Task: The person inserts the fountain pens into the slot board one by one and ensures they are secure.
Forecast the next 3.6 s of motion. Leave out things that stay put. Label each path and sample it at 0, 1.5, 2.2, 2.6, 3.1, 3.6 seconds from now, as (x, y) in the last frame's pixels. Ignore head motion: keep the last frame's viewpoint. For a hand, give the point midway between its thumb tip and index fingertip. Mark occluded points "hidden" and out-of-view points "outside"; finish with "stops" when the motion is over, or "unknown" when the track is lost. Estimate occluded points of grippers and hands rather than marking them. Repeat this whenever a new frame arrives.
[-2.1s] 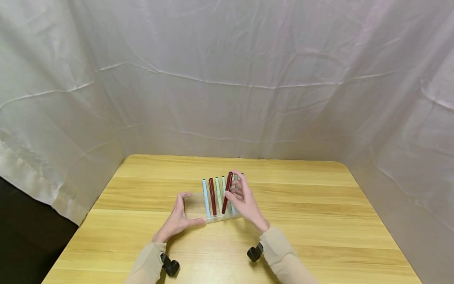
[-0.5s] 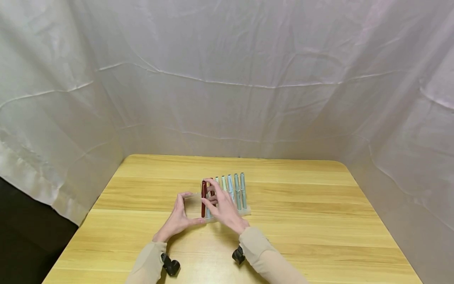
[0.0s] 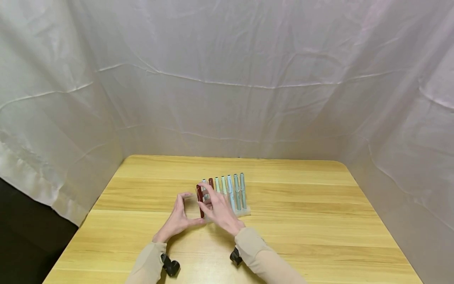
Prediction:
right hand: (200, 193) (198, 193) (198, 190) (198, 189) (209, 191) unknown

